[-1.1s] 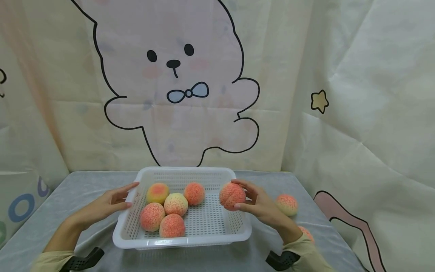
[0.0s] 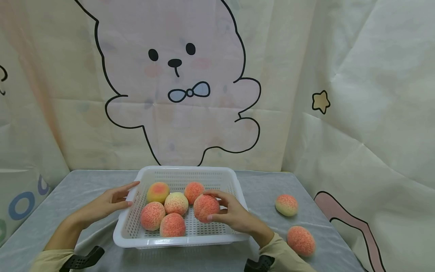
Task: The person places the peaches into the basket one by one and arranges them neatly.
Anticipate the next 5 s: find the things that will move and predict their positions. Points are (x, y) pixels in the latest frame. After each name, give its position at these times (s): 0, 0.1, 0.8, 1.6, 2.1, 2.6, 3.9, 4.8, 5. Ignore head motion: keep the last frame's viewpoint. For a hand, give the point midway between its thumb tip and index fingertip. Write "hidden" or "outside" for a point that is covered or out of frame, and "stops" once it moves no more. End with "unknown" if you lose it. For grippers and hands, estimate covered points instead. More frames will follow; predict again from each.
red-orange peach: (207, 209) (204, 209) (201, 219) (200, 223) (198, 227) stops
right hand: (206, 206) (203, 207) (199, 216) (199, 224) (198, 225) (196, 224) (222, 194) (285, 181) (288, 187)

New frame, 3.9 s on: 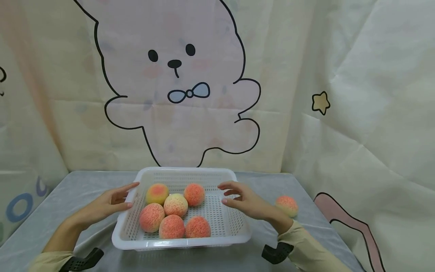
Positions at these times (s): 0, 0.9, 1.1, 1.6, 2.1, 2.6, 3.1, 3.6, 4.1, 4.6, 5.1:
pink and yellow peach: (287, 207) (287, 207) (287, 207) (287, 207) (287, 207) (287, 208) (284, 201) (277, 190) (269, 184) (259, 183) (249, 184)
right hand: (222, 196) (285, 182) (288, 188) (289, 195) (288, 200) (288, 204) (285, 198) (278, 187) (271, 182) (261, 180) (251, 181)

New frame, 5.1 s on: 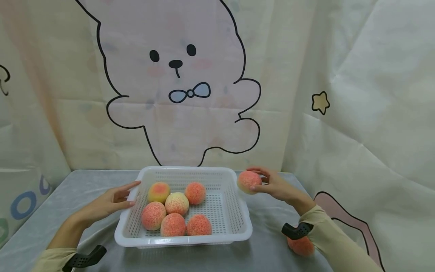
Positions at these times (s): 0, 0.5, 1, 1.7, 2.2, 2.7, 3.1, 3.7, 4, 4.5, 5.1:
pink and yellow peach: (249, 182) (239, 183) (229, 185) (220, 187) (214, 193) (209, 197) (206, 200) (206, 202) (205, 203) (205, 204) (206, 207)
right hand: (251, 180) (240, 181) (230, 183) (221, 186) (214, 191) (209, 195) (206, 197) (204, 200) (203, 200) (205, 202) (205, 206)

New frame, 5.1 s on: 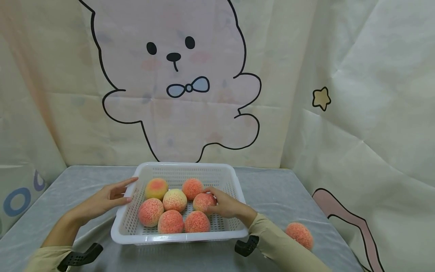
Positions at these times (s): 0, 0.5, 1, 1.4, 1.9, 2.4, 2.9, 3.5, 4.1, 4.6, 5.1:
red-orange peach: (299, 236) (299, 236) (299, 236) (299, 236) (299, 236) (299, 236) (299, 236) (299, 236) (301, 238) (293, 217) (259, 190)
right hand: (204, 203) (202, 201) (204, 195) (208, 188) (226, 185) (248, 188) (271, 198) (296, 214) (301, 232) (294, 212) (260, 183)

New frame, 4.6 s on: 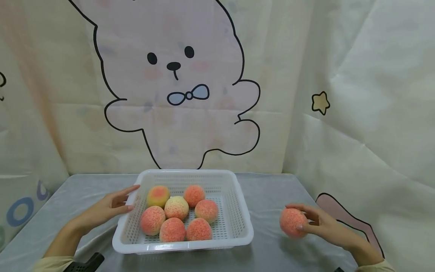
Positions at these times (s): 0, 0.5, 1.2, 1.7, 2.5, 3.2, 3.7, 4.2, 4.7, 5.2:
red-orange peach: (294, 222) (258, 194) (229, 181) (221, 182) (215, 186) (216, 186) (215, 191) (215, 192) (217, 197) (217, 197)
right hand: (296, 217) (261, 188) (231, 176) (222, 176) (217, 179) (215, 180) (214, 186) (215, 189) (211, 189) (212, 186)

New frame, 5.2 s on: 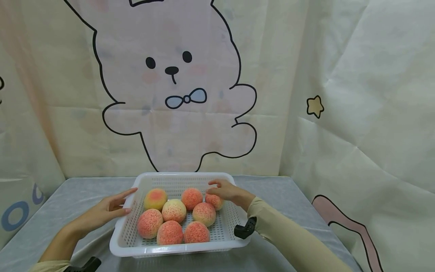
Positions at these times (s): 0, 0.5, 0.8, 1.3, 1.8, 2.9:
right hand: (209, 188) (212, 182) (215, 181) (222, 177) (231, 172) (242, 173)

